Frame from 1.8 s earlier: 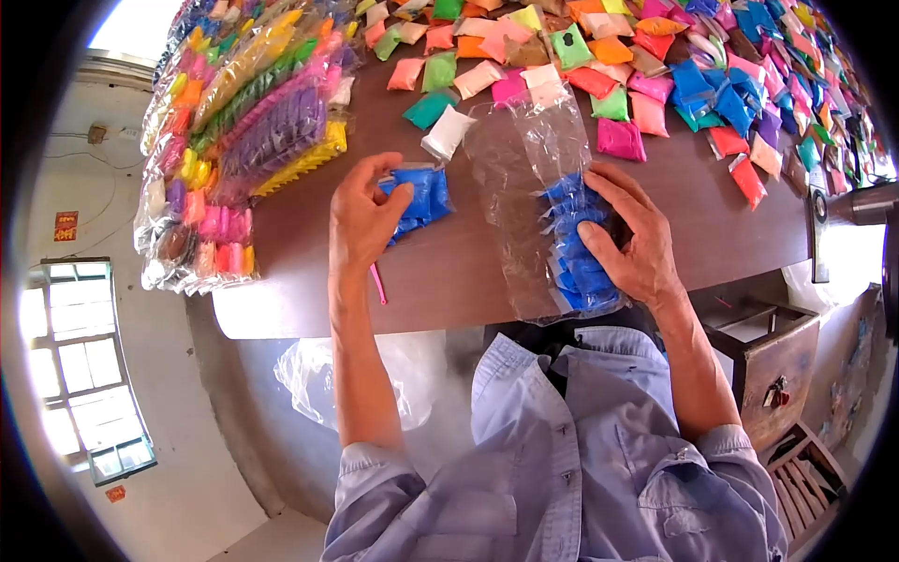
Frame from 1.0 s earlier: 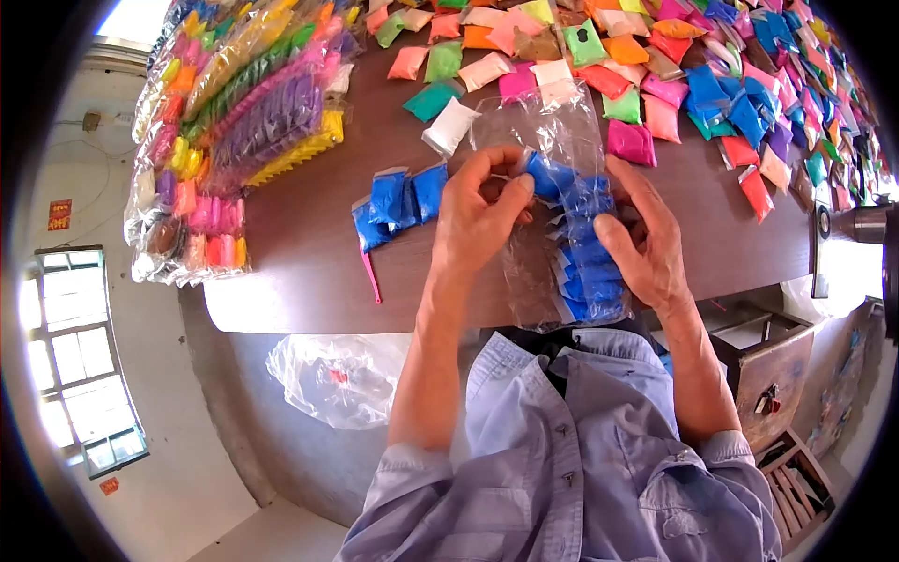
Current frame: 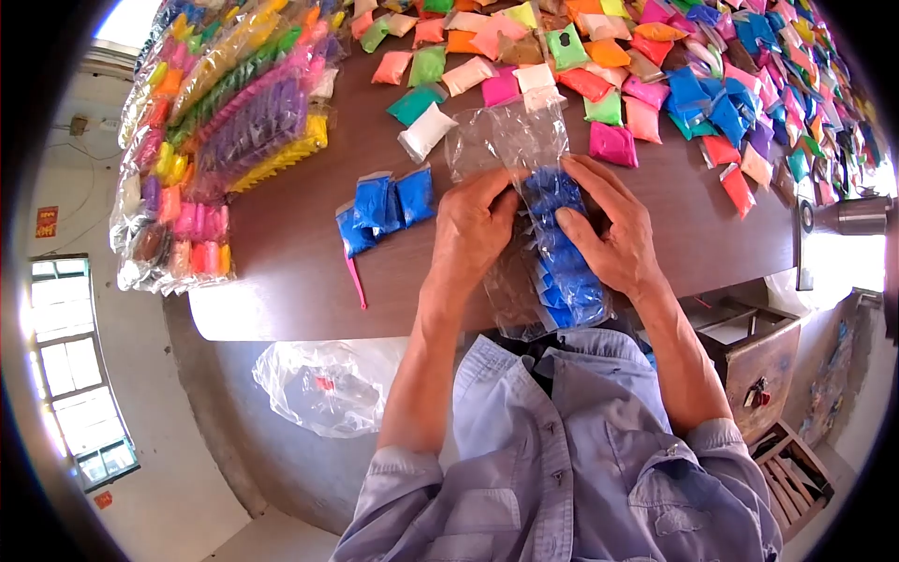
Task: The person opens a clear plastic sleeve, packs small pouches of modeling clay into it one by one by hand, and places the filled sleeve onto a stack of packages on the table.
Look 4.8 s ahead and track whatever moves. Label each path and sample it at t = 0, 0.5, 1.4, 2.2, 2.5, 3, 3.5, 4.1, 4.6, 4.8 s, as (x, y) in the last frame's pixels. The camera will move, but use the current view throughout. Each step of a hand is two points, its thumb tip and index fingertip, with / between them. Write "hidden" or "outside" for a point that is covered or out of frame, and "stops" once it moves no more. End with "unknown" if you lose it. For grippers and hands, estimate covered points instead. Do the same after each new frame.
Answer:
blue clay pouch: (372, 201) (377, 204) (490, 160) (540, 166) (539, 171) (539, 171) hidden hidden hidden hidden
blue clay pouch: (416, 195) (416, 195) (416, 195) (416, 195) (413, 184) (416, 202) (500, 166) (540, 158) stops
left hand: (510, 196)/(521, 173) (367, 192)/(353, 177) (474, 169)/(464, 159) (507, 183)/(517, 155) (424, 188)/(426, 159) (407, 211)/(401, 178) (478, 176)/(470, 165) (502, 173)/(512, 158) (380, 200)/(376, 177) (379, 219)/(371, 193)

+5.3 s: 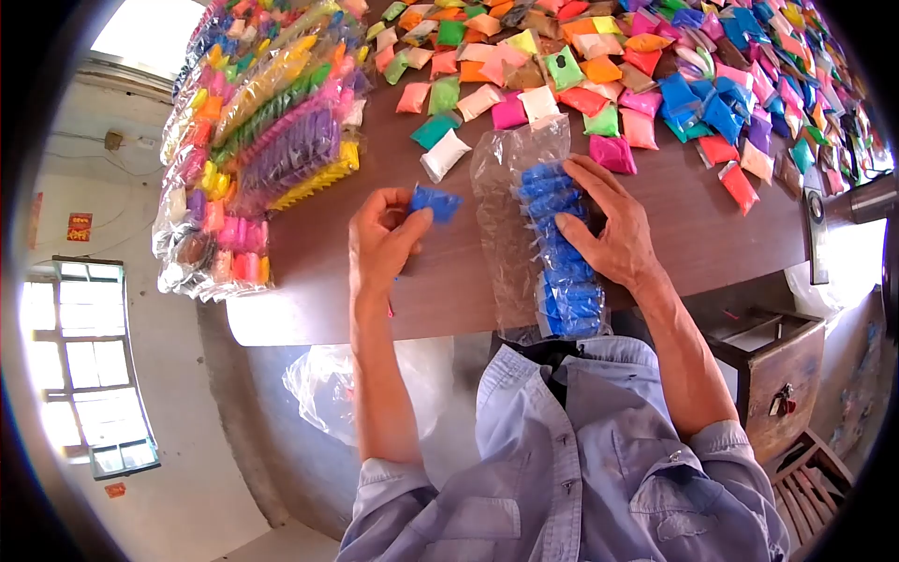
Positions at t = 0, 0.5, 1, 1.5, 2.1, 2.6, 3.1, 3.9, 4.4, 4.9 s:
blue clay pouch: (435, 204) (517, 164) (541, 158) (550, 153) (547, 156) (547, 156) (547, 156) hidden hidden hidden
blue clay pouch: (388, 238) (388, 238) (388, 238) (388, 238) (397, 256) (408, 238) (437, 176) (495, 145) (522, 142) (547, 134)
left hand: (428, 212)/(418, 198) (506, 176)/(498, 166) (515, 175)/(518, 162) (519, 168)/(529, 149) (388, 247)/(382, 230) (393, 222)/(393, 217) (403, 177)/(403, 168) (478, 157)/(481, 148) (501, 156)/(507, 143) (522, 151)/(530, 137)

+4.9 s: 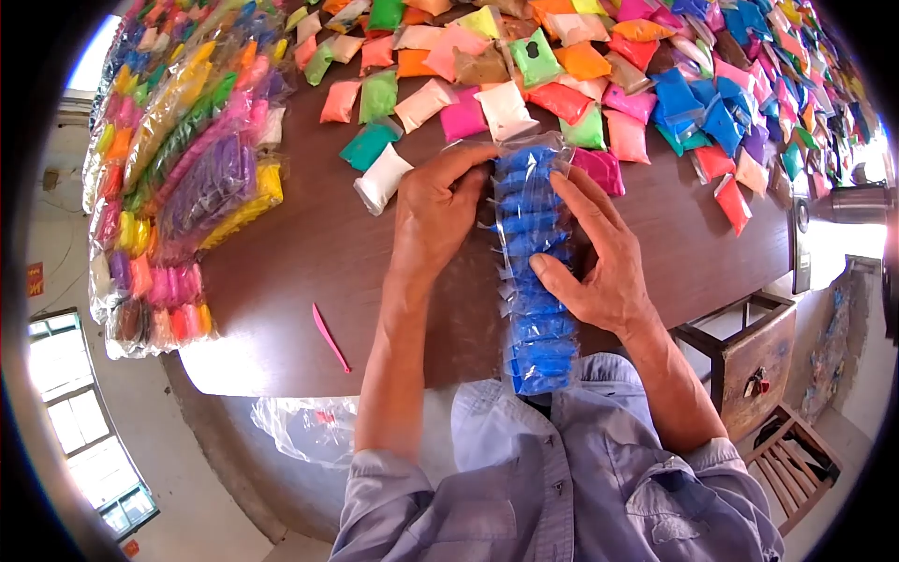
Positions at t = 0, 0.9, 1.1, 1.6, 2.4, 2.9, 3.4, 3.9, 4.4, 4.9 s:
clear plastic sleeve of blue clay pouches: (525, 261) (526, 293) (499, 309) (461, 311) (459, 306) (470, 308) (470, 308) (476, 305) stops
left hand: (484, 171)/(493, 153) (511, 360)/(496, 347) (440, 352)/(436, 342) (396, 323)/(389, 314) (441, 310)/(414, 289) (456, 295)/(443, 277) (462, 283)/(457, 274) (466, 288)/(462, 280) stops
right hand: (541, 260)/(556, 175) (540, 261)/(573, 188) (555, 311)/(580, 245) (558, 280)/(554, 228) (498, 253)/(490, 235) (497, 252)/(478, 230) (492, 269)/(471, 247) (526, 247)/(515, 227) (534, 244)/(524, 232) (523, 243)/(519, 230)

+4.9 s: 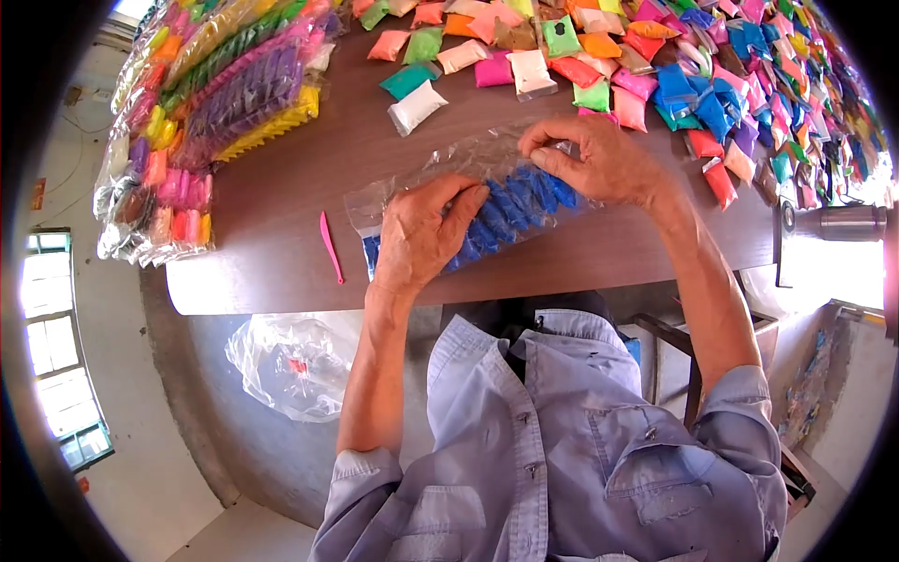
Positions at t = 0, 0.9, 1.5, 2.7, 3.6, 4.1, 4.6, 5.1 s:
clear plastic sleeve of blue clay pouches: (483, 211) (480, 214) (454, 227) (454, 234) (464, 231) (460, 229) (468, 228) (472, 224)
left hand: (481, 193)/(475, 189) (475, 191)/(471, 188) (392, 234)/(387, 220) (357, 208)/(338, 190) (367, 239)/(364, 234) (367, 267)/(365, 259) (416, 230)/(407, 211) (413, 232)/(416, 220)
right hand: (533, 162)/(531, 156) (503, 180)/(485, 166) (494, 186)/(484, 180) (433, 229)/(431, 210) (432, 200)/(434, 182) (434, 209)/(438, 210) (448, 211)/(444, 216) (509, 164)/(500, 157)

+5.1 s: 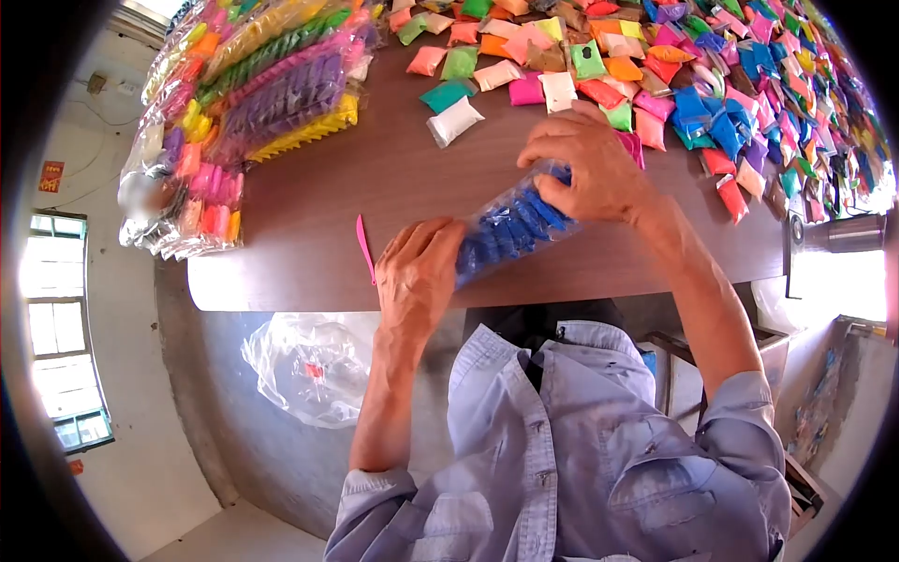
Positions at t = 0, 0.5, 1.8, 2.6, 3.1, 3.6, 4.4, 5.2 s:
clear plastic sleeve of blue clay pouches: (508, 230) (515, 224) (514, 227) (523, 228) (519, 215) (511, 214) stops
left hand: (452, 236)/(456, 225) (465, 233)/(453, 222) (466, 239)/(483, 216) (489, 275)/(473, 241) (475, 257)/(454, 222) (501, 259)/(480, 211) (499, 272)/(471, 199) (536, 250)/(502, 181)
right hand: (544, 177)/(535, 170) (529, 193)/(537, 180) (530, 192)/(527, 186) (562, 195)/(566, 180) (577, 178)/(586, 154) (559, 232)/(547, 189) (554, 229)/(548, 184) (557, 226)/(549, 177)

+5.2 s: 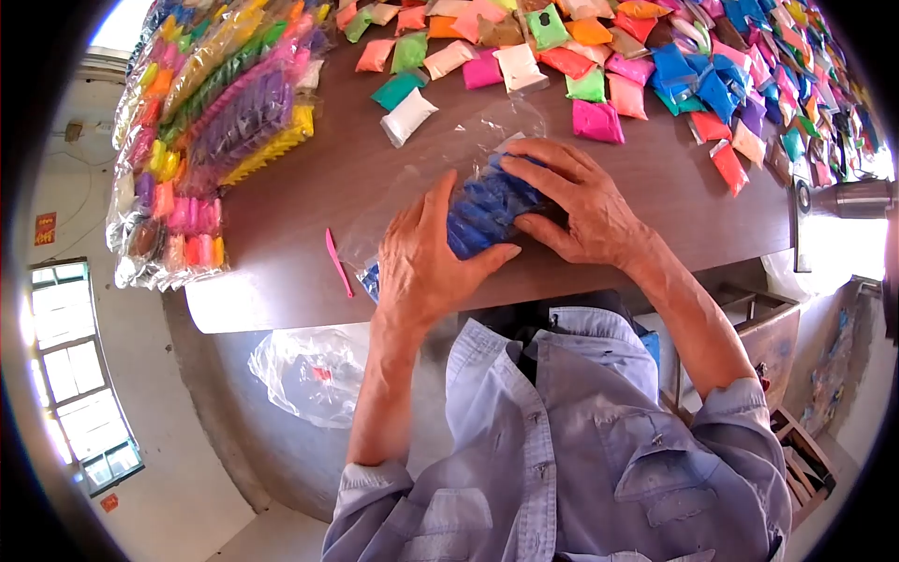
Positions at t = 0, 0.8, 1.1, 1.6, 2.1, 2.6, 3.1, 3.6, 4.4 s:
clear plastic sleeve of blue clay pouches: (471, 215) (473, 212) (458, 227) (452, 234) (457, 234) (455, 238) (458, 233) (459, 231) (465, 228)
left hand: (503, 249)/(456, 180) (521, 235)/(499, 147) (453, 274)/(400, 198) (375, 246)/(327, 215) (406, 183)/(389, 164) (404, 199)/(400, 190) (418, 224)/(418, 214) (419, 239)/(423, 225) (432, 262)/(440, 240)
right hand: (525, 221)/(508, 168) (527, 214)/(516, 158) (525, 213)/(516, 156) (522, 223)/(513, 164) (465, 278)/(431, 229) (465, 273)/(434, 223) (458, 272)/(439, 222) (458, 268)/(443, 223) (468, 264)/(457, 224)

